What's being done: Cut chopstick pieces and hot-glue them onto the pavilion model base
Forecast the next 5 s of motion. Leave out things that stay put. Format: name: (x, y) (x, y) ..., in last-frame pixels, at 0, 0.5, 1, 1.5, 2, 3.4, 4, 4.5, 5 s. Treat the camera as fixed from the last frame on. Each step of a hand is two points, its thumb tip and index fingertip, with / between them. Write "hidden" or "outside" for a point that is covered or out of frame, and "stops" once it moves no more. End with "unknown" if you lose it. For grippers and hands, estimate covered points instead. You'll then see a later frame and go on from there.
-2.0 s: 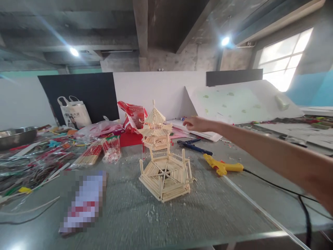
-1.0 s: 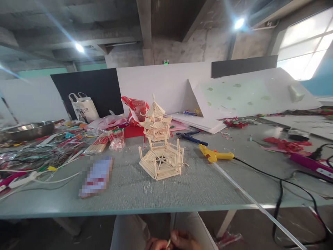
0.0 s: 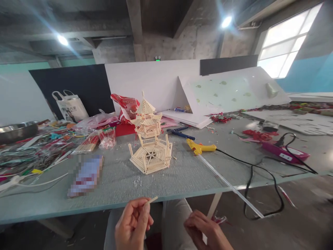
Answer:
short chopstick piece: (152, 200) (172, 199) (174, 178) (174, 164) (173, 161) (171, 158) stops
left hand: (149, 205)/(148, 204) (168, 201)/(169, 206) (170, 180)/(170, 183) (165, 177)/(167, 181) (168, 179)/(171, 182) stops
right hand: (191, 226)/(190, 236) (181, 205)/(177, 206) (180, 179)/(180, 183) (179, 165)/(178, 168) (178, 162)/(176, 165) (176, 160)/(175, 163) stops

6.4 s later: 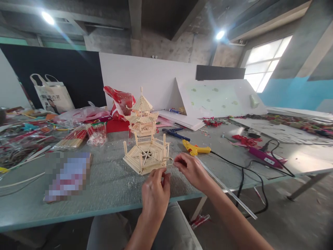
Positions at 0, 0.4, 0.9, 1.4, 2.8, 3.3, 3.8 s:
left hand: (167, 175)/(167, 171) (167, 177)/(170, 177) (168, 177)/(171, 178) stops
right hand: (176, 163)/(177, 166) (172, 161)/(174, 157) stops

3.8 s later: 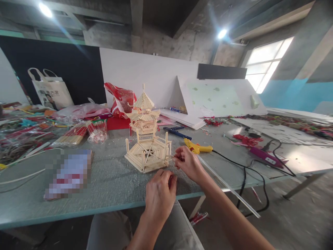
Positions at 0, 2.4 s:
short chopstick piece: (171, 157) (163, 183)
left hand: (172, 177)/(175, 178) (163, 189)/(162, 187)
right hand: (175, 160)/(177, 155) (181, 185)/(176, 180)

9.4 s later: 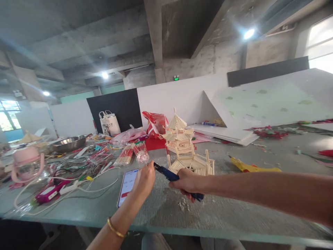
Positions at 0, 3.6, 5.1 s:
blue-handled cutting pliers: (174, 178) (156, 161) (162, 172)
left hand: (153, 168)/(154, 164) (150, 160)/(148, 157) (148, 160)/(146, 159)
right hand: (173, 186)/(180, 190) (156, 167)/(160, 165) (158, 167)/(159, 180)

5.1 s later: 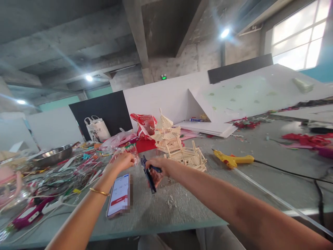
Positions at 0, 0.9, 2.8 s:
blue-handled cutting pliers: (149, 173) (157, 172) (202, 144)
left hand: (137, 162)/(134, 161) (146, 158)/(149, 159) (160, 185)/(159, 184)
right hand: (145, 168)/(147, 180) (149, 156)/(153, 177) (207, 148)/(205, 144)

